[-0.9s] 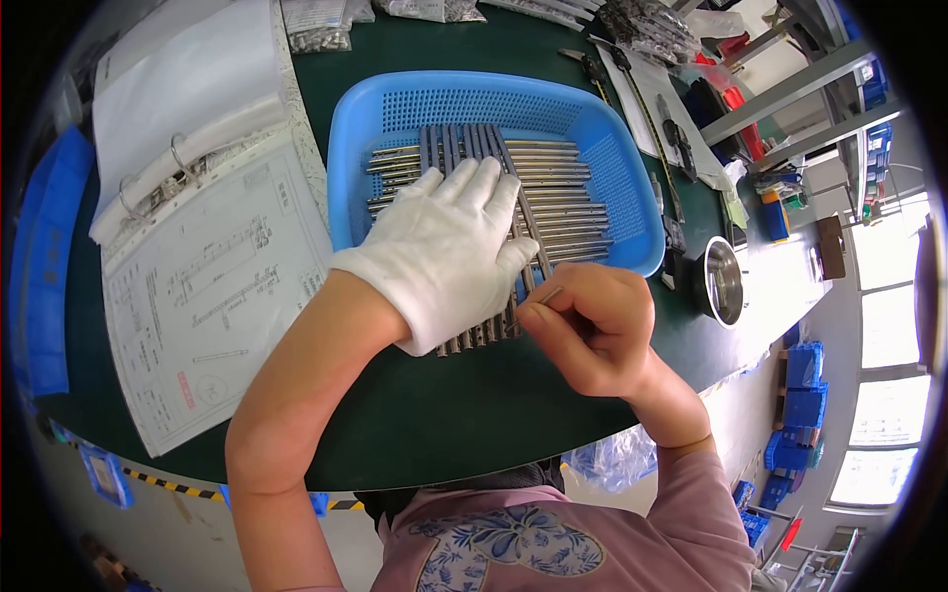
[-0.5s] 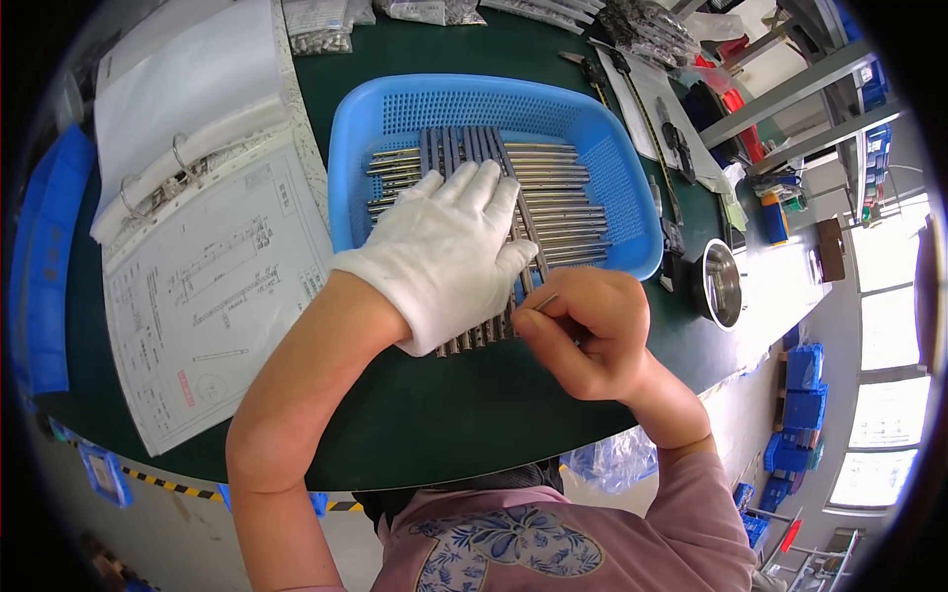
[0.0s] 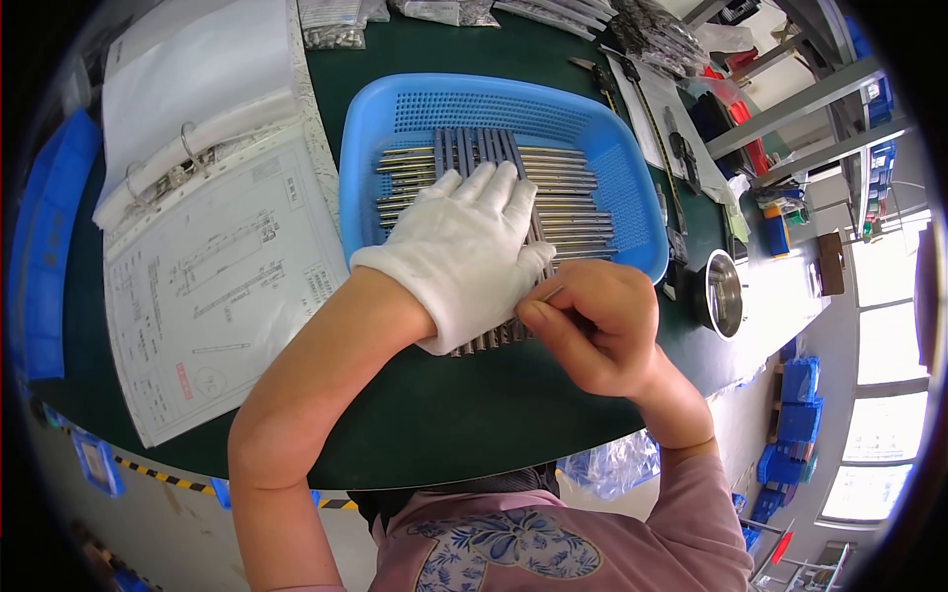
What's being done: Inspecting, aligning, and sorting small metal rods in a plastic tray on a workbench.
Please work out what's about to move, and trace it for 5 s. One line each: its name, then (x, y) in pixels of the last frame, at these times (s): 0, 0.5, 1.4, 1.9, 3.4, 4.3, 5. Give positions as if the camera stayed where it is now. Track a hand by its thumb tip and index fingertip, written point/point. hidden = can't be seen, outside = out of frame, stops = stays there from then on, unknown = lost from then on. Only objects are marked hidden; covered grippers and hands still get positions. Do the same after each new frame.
small metal pin gauge: (550, 295) (538, 294) (541, 303) (538, 291) (536, 293) (534, 301) (520, 301)
left hand: (536, 247)/(516, 177) (530, 244)/(516, 180) (527, 244)/(516, 181) (525, 252)/(526, 212) (524, 248)/(518, 192) (526, 241)/(512, 180) (516, 248)/(506, 189)
right hand: (529, 310)/(544, 317) (522, 312)/(530, 319) (530, 310)/(533, 294) (527, 304)/(530, 295) (527, 307)/(531, 308) (520, 313)/(524, 314) (505, 311)/(509, 313)

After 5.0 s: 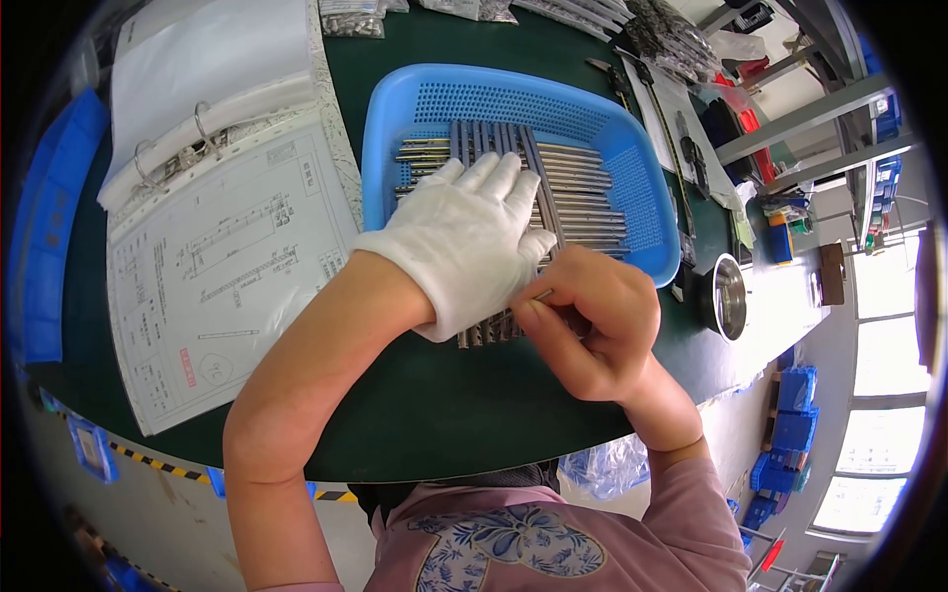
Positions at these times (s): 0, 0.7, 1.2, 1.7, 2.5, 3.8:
small metal pin gauge: (541, 295) (532, 295) (536, 296) (537, 305) (532, 305) (490, 337)
left hand: (535, 243)/(525, 184) (522, 246)/(526, 189) (524, 249)/(529, 189) (539, 236)/(524, 176) (508, 271)/(544, 231) (511, 228)/(511, 173)
right hand: (525, 305)/(529, 306) (519, 308)/(532, 315) (512, 307)/(529, 314) (521, 321)/(520, 319) (520, 314)/(515, 313) (468, 318)/(475, 311)

